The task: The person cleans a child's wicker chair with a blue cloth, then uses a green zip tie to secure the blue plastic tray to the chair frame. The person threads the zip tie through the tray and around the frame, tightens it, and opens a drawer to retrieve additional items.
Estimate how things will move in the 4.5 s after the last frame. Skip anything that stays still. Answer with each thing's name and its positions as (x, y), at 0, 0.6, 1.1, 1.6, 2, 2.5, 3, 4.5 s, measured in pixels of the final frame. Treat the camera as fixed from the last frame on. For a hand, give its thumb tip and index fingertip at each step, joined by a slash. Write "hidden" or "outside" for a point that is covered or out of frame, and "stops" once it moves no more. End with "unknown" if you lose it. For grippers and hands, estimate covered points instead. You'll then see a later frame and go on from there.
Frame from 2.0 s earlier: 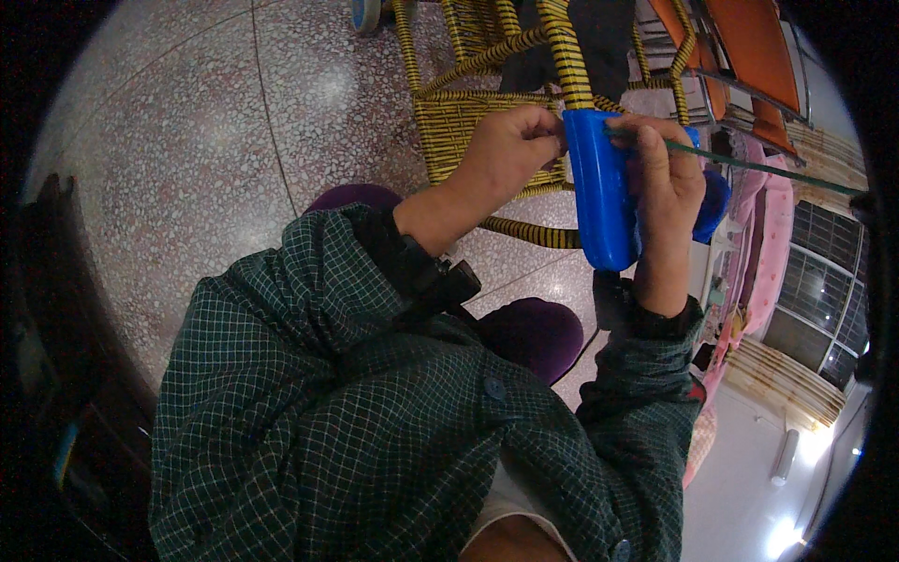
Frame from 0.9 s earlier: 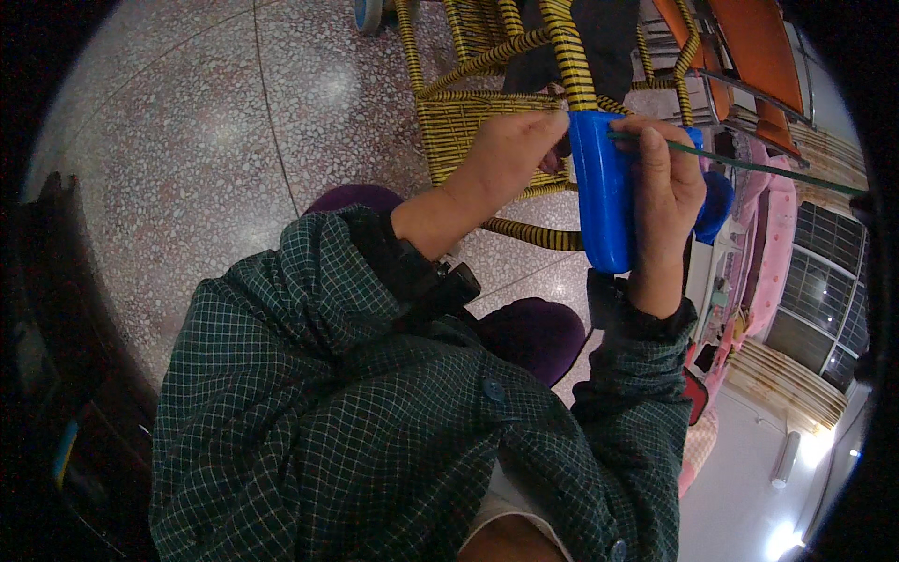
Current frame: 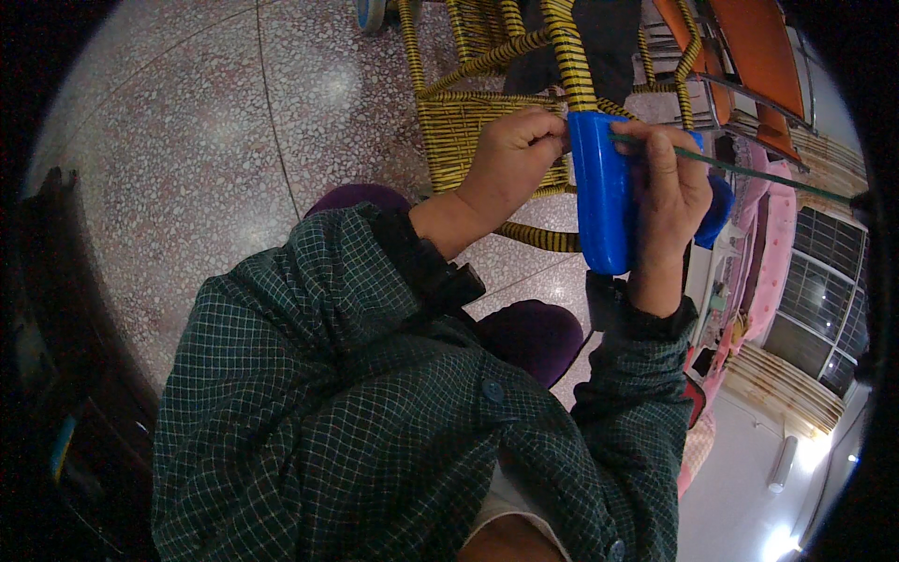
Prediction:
green zip tie: (737, 169) (740, 163) (745, 165) (745, 172) (741, 204) (724, 204) (741, 195) (725, 209)
left hand: (560, 141)/(566, 140) (567, 119)/(571, 149) (601, 126)/(575, 145) (606, 143)/(582, 142) (607, 143)/(573, 151) (606, 151)/(579, 153) (608, 150)/(583, 149) (592, 156)/(602, 145)
right hand: (656, 132)/(636, 129) (649, 130)/(634, 127) (641, 129)/(632, 120) (638, 138)/(631, 135) (641, 143)/(635, 135) (645, 152)/(639, 146) (665, 159)/(651, 150) (656, 159)/(645, 147)

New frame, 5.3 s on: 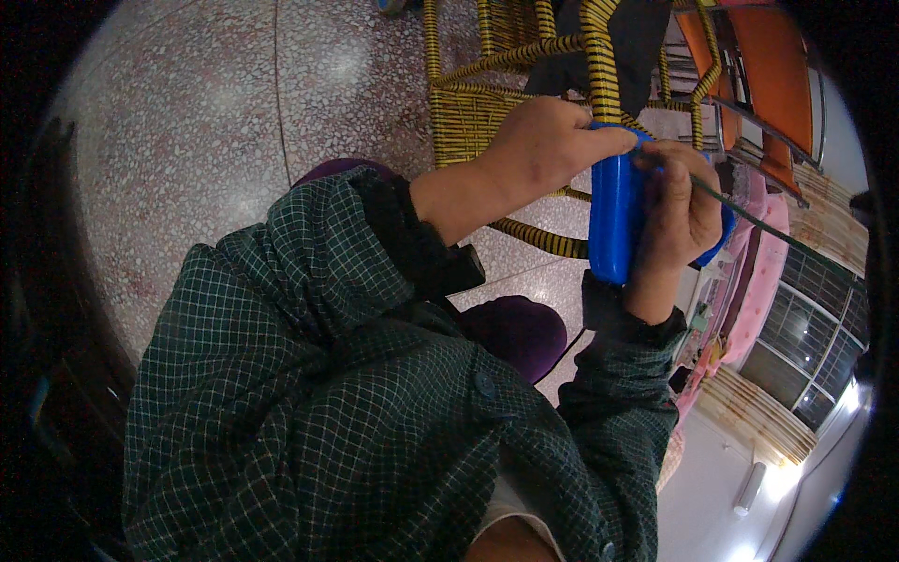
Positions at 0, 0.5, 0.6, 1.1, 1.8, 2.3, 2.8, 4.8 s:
left hand: (611, 158)/(614, 149) (629, 143)/(585, 154) (627, 141)/(585, 153) (631, 134)/(593, 147) (629, 139)/(605, 156) (582, 165)/(588, 166) (578, 179)/(578, 178) (588, 174)/(578, 198)

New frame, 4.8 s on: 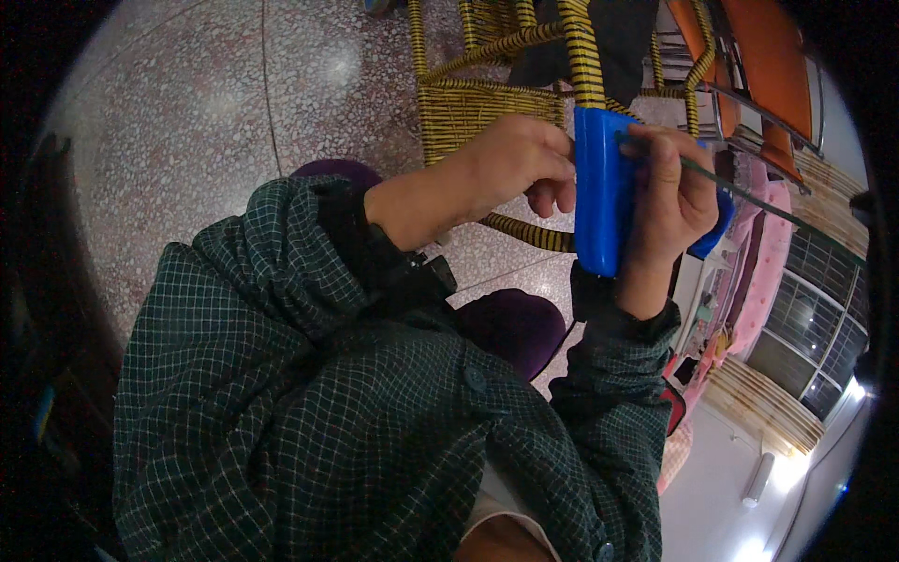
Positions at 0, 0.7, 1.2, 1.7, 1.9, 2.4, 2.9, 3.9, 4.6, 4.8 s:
left hand: (576, 165)/(567, 191) (587, 167)/(564, 194) (601, 161)/(568, 189) (609, 164)/(574, 186) (607, 162)/(572, 183) (606, 157)/(576, 179) (611, 160)/(583, 178) (605, 160)/(585, 177) (580, 105)/(575, 152) (577, 103)/(572, 151)

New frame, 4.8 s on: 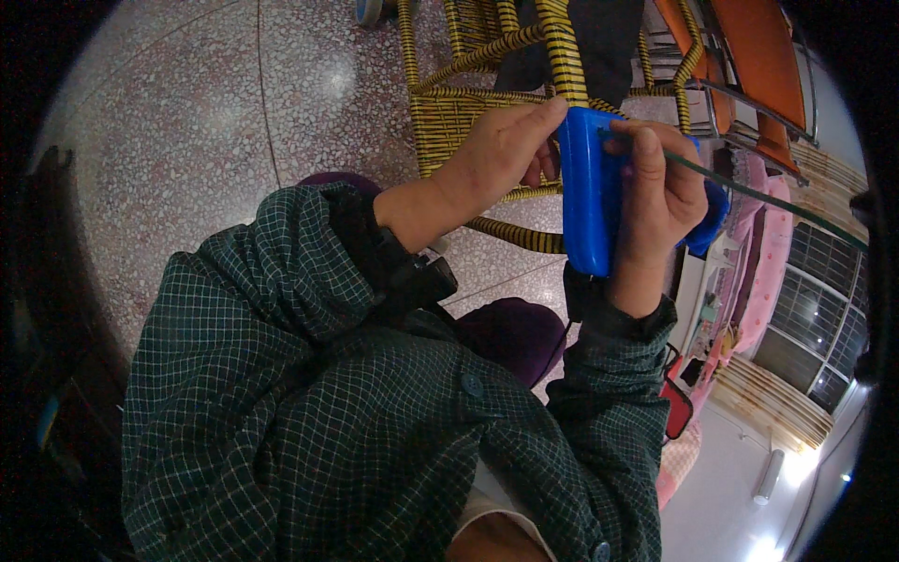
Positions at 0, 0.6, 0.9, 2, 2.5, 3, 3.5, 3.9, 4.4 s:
left hand: (561, 104)/(560, 153) (550, 103)/(556, 155) (552, 135)/(558, 154) (559, 158)/(559, 170) (559, 159)/(559, 176) (569, 140)/(564, 176) (598, 170)/(571, 183) (595, 164)/(565, 180) (592, 160)/(563, 182)

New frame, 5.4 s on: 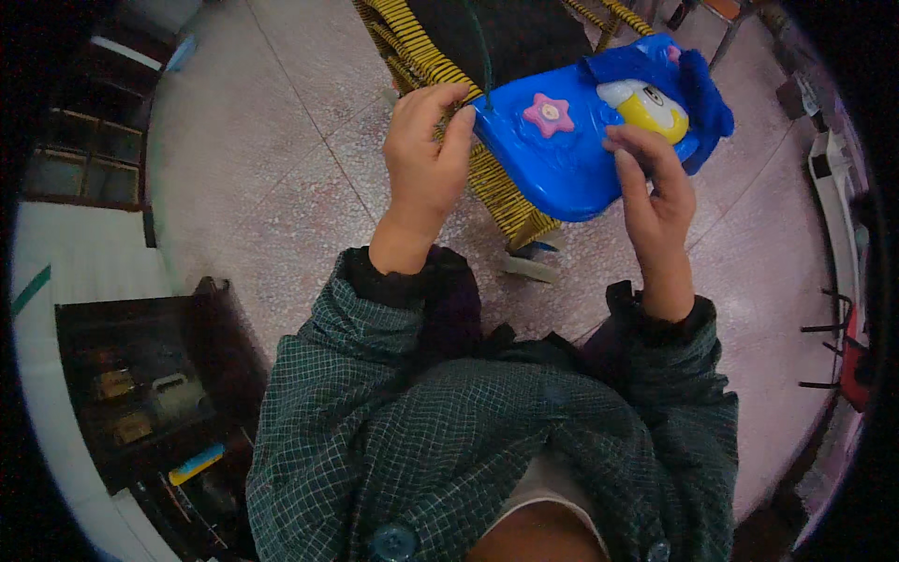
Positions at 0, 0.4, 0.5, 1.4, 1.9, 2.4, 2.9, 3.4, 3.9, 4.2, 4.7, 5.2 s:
green zip tie: (482, 39) (452, 38) (452, 31) outside outside (383, 16) (292, 97) (340, 173) (380, 194) (383, 192) (461, 121) (469, 128)
left hand: (465, 112)/(461, 91) (482, 119)/(479, 95) (480, 120)/(481, 94) (515, 120)/(497, 100) (511, 70)/(496, 85) (487, 80)/(442, 82) (469, 87)/(440, 80) (453, 101)/(445, 97) (453, 114)/(457, 114) (477, 171)/(479, 171) (452, 114)/(467, 142) (453, 120)/(466, 154)
right hand: (623, 155)/(622, 133) (623, 164)/(623, 143) (628, 163)/(625, 142) (588, 132)/(589, 100) (580, 130)/(581, 107) (561, 139)/(562, 112) (554, 148)/(560, 120) (550, 153)/(556, 117) (555, 152)/(560, 115) (554, 153)/(561, 116) (552, 155)/(563, 118) (556, 160)/(564, 118)

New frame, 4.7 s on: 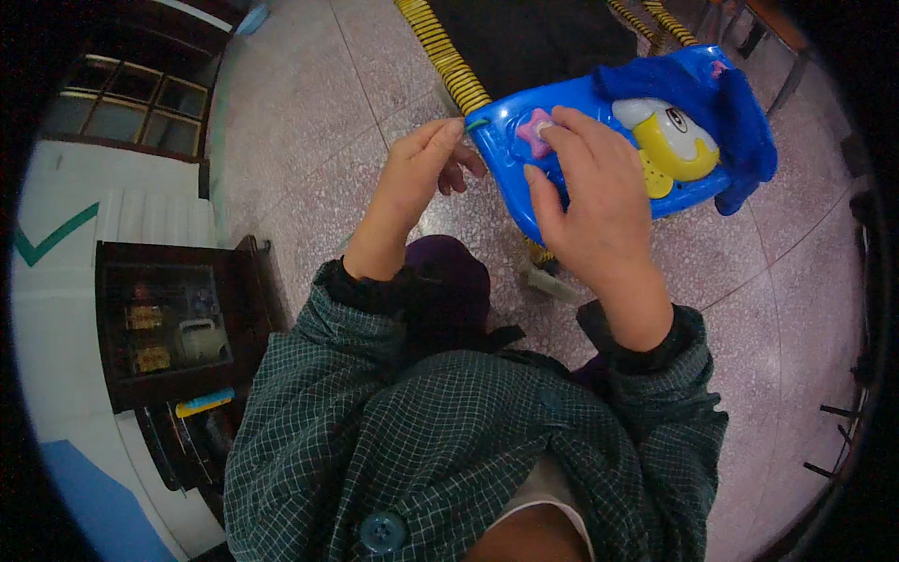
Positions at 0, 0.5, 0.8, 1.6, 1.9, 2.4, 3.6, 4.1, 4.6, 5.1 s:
green zip tie: (473, 126) (481, 134) (500, 146) (539, 168) (532, 164) (533, 159) (553, 162) (554, 158) (528, 144) (532, 136)
left hand: (455, 121)/(473, 149) (456, 127)/(470, 161) (476, 143)/(488, 157) (518, 171)/(527, 189) (515, 173)/(532, 187) (513, 169)/(539, 179) (538, 187)/(544, 185) (552, 185)/(556, 185) (540, 173)/(552, 162) (538, 177)/(545, 152)
right hand: (539, 173)/(552, 134) (546, 178)/(555, 133) (565, 188)/(568, 137) (604, 198)/(597, 145) (598, 195)/(593, 143) (597, 189)/(594, 140) (616, 192)/(612, 141) (617, 185)/(614, 136) (610, 173)/(609, 132) (720, 191)/(735, 159)

